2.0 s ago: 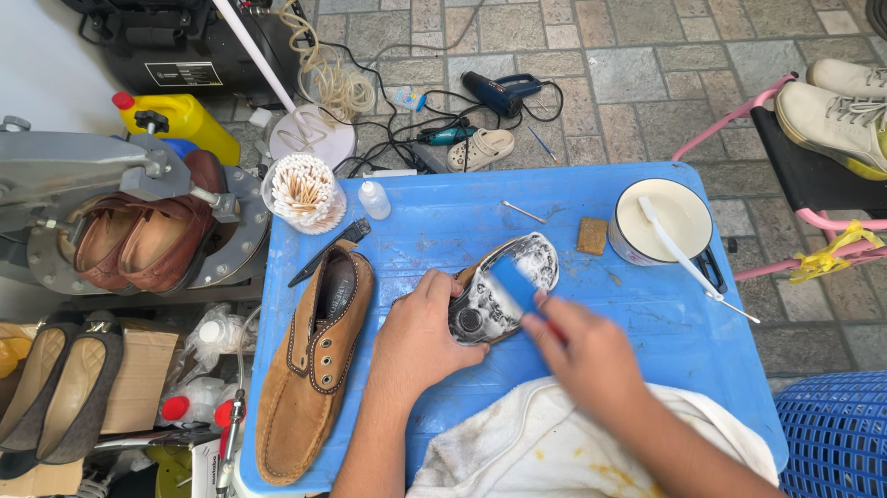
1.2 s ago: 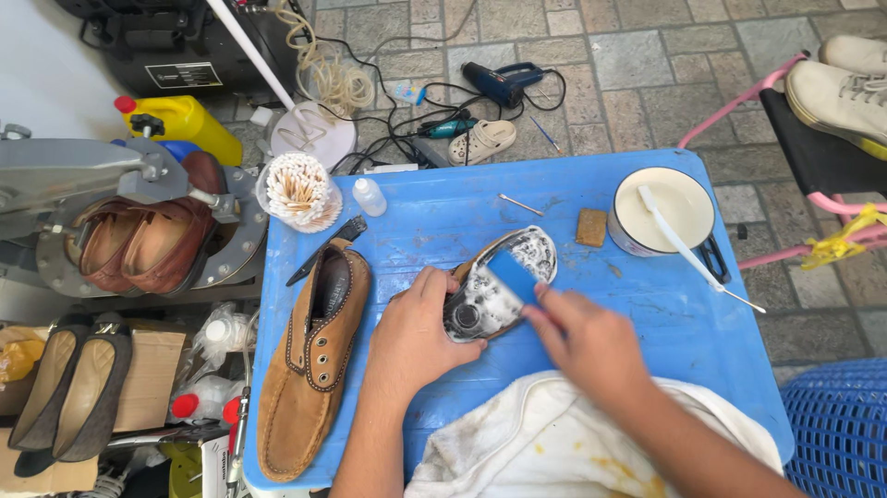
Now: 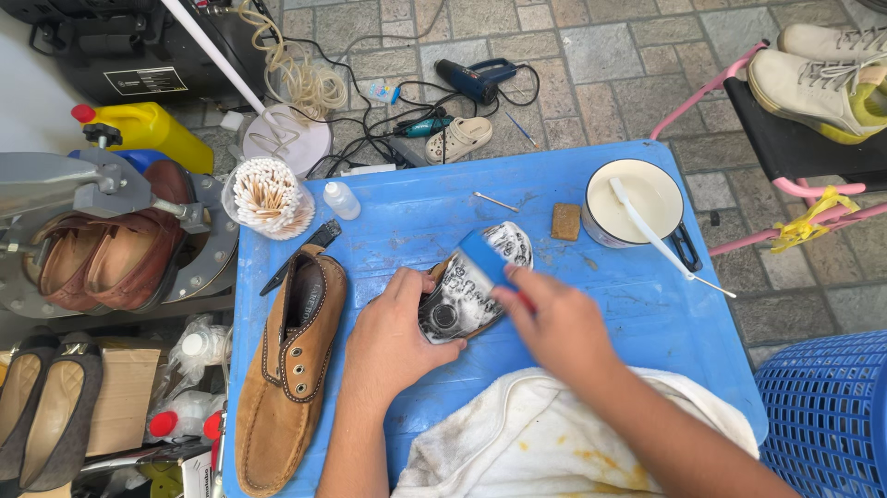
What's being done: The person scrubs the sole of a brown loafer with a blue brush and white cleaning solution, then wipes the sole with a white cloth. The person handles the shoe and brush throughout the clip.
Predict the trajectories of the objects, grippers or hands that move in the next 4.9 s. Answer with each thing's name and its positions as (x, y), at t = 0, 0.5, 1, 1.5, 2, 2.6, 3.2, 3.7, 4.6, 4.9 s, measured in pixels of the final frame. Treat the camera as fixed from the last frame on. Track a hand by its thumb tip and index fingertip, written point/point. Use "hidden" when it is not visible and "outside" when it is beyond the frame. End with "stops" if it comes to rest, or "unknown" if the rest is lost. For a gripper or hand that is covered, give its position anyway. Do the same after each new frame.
blue brush with red handle: (502, 277) (529, 279) (497, 286) (480, 304) (508, 274) (534, 254) (545, 248) (544, 248) (504, 296) (537, 266)
right hand: (498, 297)/(509, 275) (524, 301)/(536, 286) (500, 314)/(508, 292) (481, 333)/(488, 304) (508, 300)/(512, 269) (519, 272)/(527, 234) (533, 259)/(540, 230) (521, 268)/(531, 231) (493, 302)/(499, 263) (516, 284)/(525, 244)

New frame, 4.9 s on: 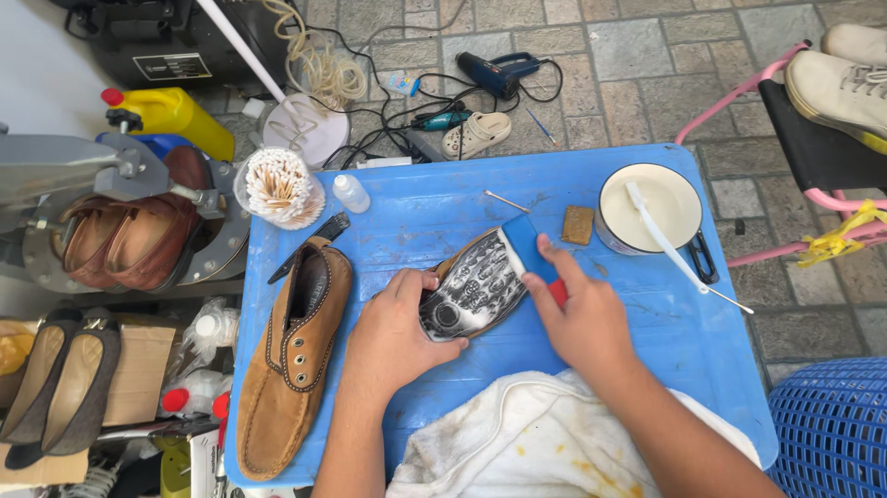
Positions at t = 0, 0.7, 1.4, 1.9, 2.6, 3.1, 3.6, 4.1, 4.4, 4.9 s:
brown loafer with black sole: (463, 292) (462, 288) (457, 287) (461, 288) (460, 291) (456, 290) (450, 292) (450, 294) (455, 294) (432, 324)
blue brush with red handle: (542, 270) (537, 265) (500, 304) (541, 261) (531, 272) (509, 283) (474, 333) (554, 306) (634, 303) (641, 311)
left hand: (460, 347)/(431, 286) (461, 345)/(431, 282) (463, 337)/(427, 270) (461, 343)/(429, 282) (460, 344)/(429, 285) (462, 344)/(425, 264) (434, 377)/(371, 260) (435, 374)/(375, 265) (435, 374)/(376, 266) (405, 407)/(359, 291)
right hand: (520, 287)/(531, 247) (521, 288)/(532, 252) (489, 326)/(495, 284) (520, 283)/(532, 247) (513, 289)/(523, 252) (500, 291)/(510, 250) (468, 351)/(460, 301) (544, 328)/(549, 274) (620, 324)/(650, 288) (566, 402)/(567, 349)

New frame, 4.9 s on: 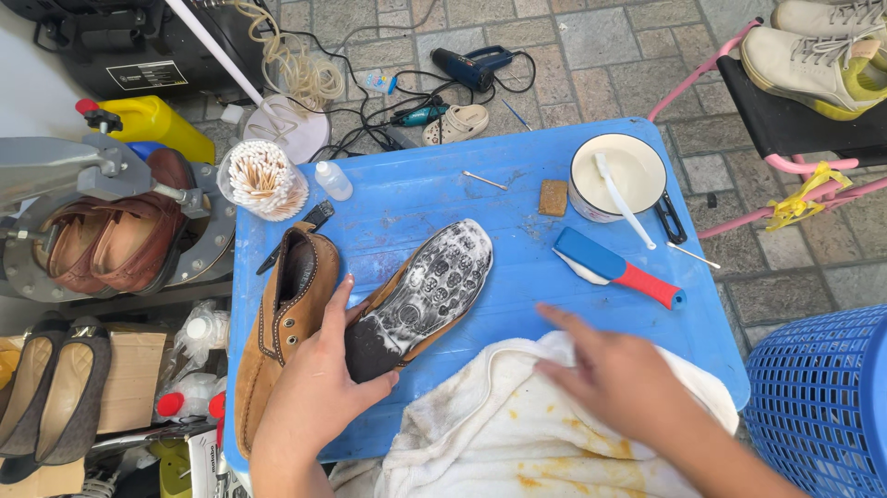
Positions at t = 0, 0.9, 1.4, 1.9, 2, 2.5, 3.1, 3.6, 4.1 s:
brown loafer with black sole: (417, 299) (409, 343) (418, 294) (396, 309) (395, 307) (422, 305) (421, 299) (405, 307) (394, 310)
stained white cloth: (547, 425) (516, 401) (484, 426) (485, 418) (487, 424) (495, 432) (489, 440) (497, 390) (487, 395)
left hand: (395, 378)/(346, 271) (402, 412)/(342, 320) (405, 400)/(356, 301) (409, 400)/(417, 345) (411, 394)/(386, 331) (405, 390)/(374, 297) (398, 387)/(370, 295) stops
right hand: (550, 367)/(549, 317) (465, 296)/(464, 236) (415, 390)/(397, 333) (426, 366)/(409, 313) (429, 363)/(408, 328) (462, 378)/(436, 368) (430, 402)/(399, 345) (461, 303)/(474, 234) (442, 320)/(435, 260)

